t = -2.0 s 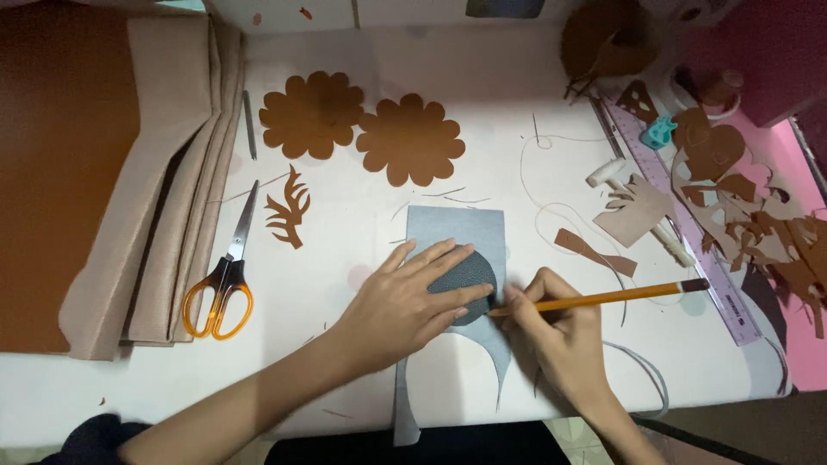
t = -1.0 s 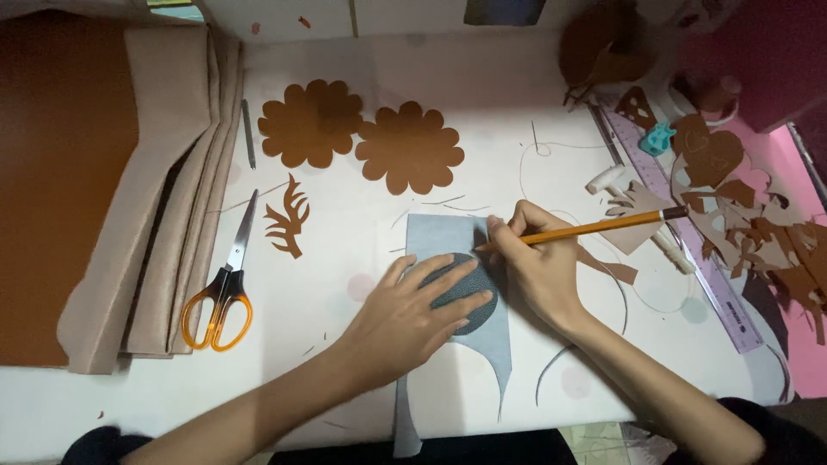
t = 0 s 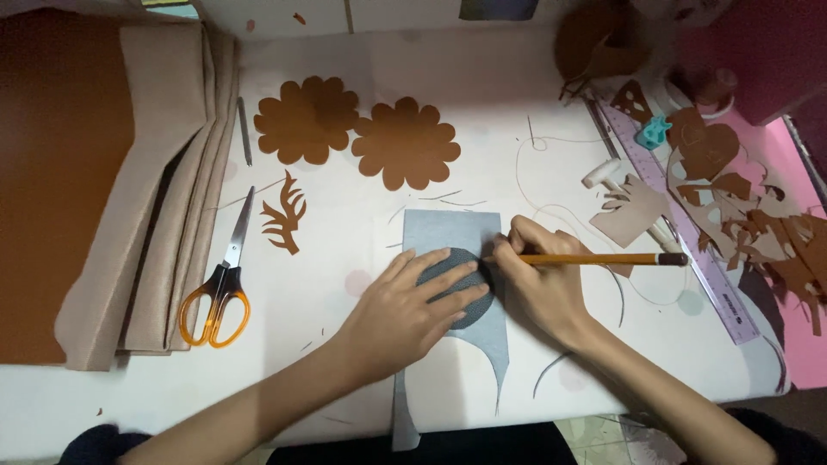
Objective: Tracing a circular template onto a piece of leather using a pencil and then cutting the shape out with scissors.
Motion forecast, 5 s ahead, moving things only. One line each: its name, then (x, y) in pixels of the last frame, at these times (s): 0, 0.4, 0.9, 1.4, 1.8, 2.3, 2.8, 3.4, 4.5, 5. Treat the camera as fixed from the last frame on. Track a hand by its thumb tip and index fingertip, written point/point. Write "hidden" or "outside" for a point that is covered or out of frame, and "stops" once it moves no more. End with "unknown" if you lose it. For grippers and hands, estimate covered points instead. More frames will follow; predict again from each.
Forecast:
orange pencil: (584, 260) (600, 295) (607, 323) (600, 308) (603, 288) (614, 267) (560, 218) (480, 193) (509, 182) (517, 200)
left hand: (461, 315)/(483, 291) (461, 313)/(483, 291) (461, 313)/(483, 289) (460, 311)/(482, 289) (459, 311)/(482, 289) (459, 311)/(483, 288) (446, 315)/(481, 290) (454, 314)/(480, 289) (445, 315)/(480, 291) (443, 313)/(480, 291)
right hand: (502, 240)/(527, 265) (513, 259)/(530, 294) (514, 283)/(532, 318) (502, 290)/(521, 321) (504, 271)/(519, 306) (519, 249)/(531, 285) (470, 205)/(489, 220) (408, 225)/(453, 238) (443, 217)/(474, 225) (433, 214)/(473, 236)

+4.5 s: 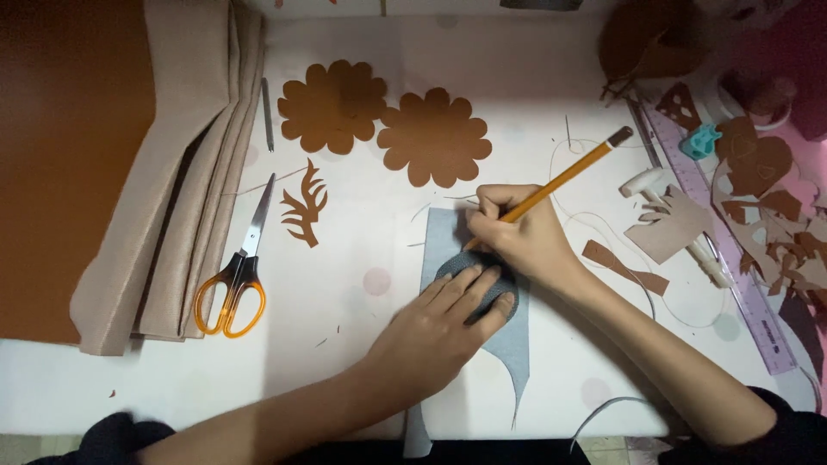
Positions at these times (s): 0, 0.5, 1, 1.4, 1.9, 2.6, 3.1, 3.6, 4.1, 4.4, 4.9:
orange pencil: (548, 189) (556, 208) (573, 209) (600, 241) (625, 267) (585, 369) (564, 373) (615, 344) (560, 343) (544, 352) (558, 347)
left hand: (467, 322)/(506, 301) (465, 319)/(507, 301) (463, 321)/(507, 303) (458, 319)/(506, 303) (461, 318)/(505, 303) (479, 310)/(501, 291) (461, 288)/(481, 278) (458, 290)/(482, 278) (457, 299)/(479, 278) (456, 297)/(479, 277) (456, 304)/(479, 280)
right hand: (473, 221)/(507, 231) (463, 216)/(504, 243) (484, 217)/(519, 241) (507, 230)/(542, 255) (531, 242)/(564, 270) (535, 279)/(513, 299) (513, 290)/(519, 310) (515, 301)/(499, 307) (456, 303)/(473, 338) (446, 304)/(463, 336) (467, 307)/(485, 344)

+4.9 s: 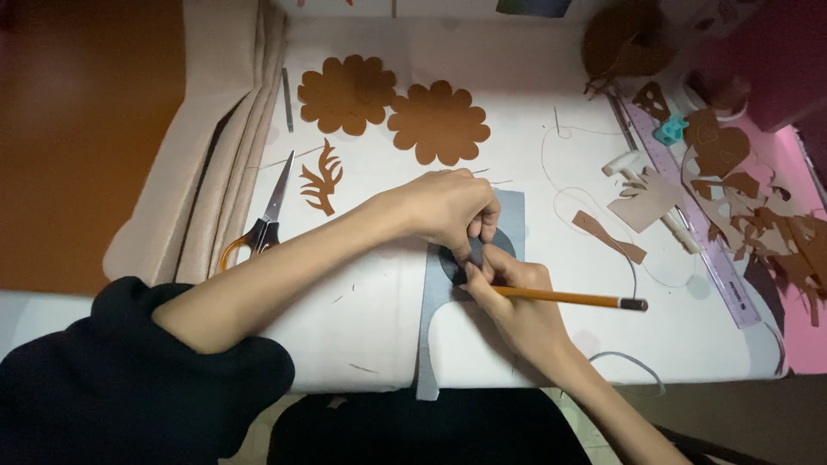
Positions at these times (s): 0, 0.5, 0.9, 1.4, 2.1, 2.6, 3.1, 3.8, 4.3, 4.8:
orange pencil: (552, 296) (571, 281) (590, 270) (617, 335) (594, 285) (472, 167) (457, 186) (469, 174) (494, 166) (527, 181)
left hand: (459, 263)/(480, 242) (460, 265)/(481, 241) (461, 265)/(480, 241) (463, 257)/(481, 240) (484, 284)/(484, 277) (478, 285)/(479, 280) (475, 288)/(477, 262) (479, 287)/(479, 280) stops
right hand: (470, 265)/(486, 297) (481, 272)/(501, 299) (496, 269)/(516, 294) (516, 264)/(508, 266) (523, 242)/(522, 258) (407, 222)/(454, 232) (402, 238)/(452, 238) (405, 220)/(451, 231) (426, 200)/(471, 214) (444, 198)/(488, 216)

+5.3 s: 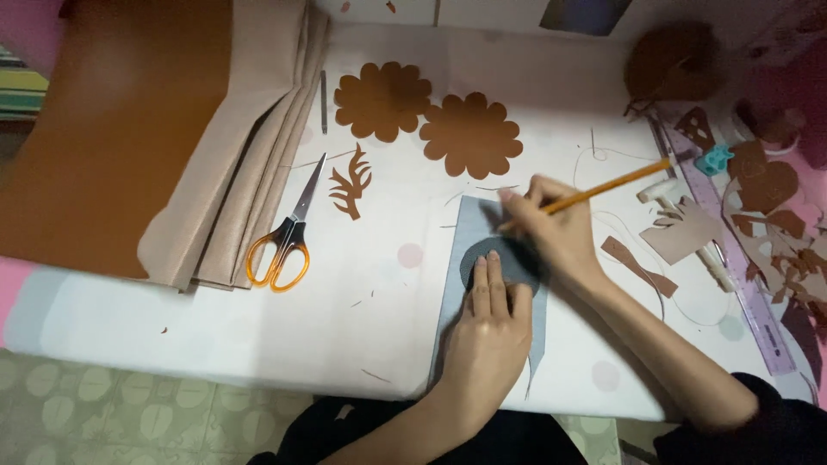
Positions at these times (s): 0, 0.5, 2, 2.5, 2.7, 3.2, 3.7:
orange pencil: (588, 194) (621, 164) (709, 102) (690, 131) (706, 141) (619, 227) (614, 200)
dark circular template: (499, 271) (468, 311) (358, 202) stops
blue-grey leather piece: (499, 254) (489, 263) (476, 268) (476, 268) (476, 268) (476, 268) (473, 260)
left hand: (504, 305)/(506, 298) (490, 373)/(476, 314) unknown
right hand: (503, 192)/(534, 223) (563, 133)/(557, 177) (723, 49)/(676, 66) (750, 72)/(741, 86) (773, 68)/(735, 102) (588, 170)/(574, 156) (477, 262)/(484, 189)

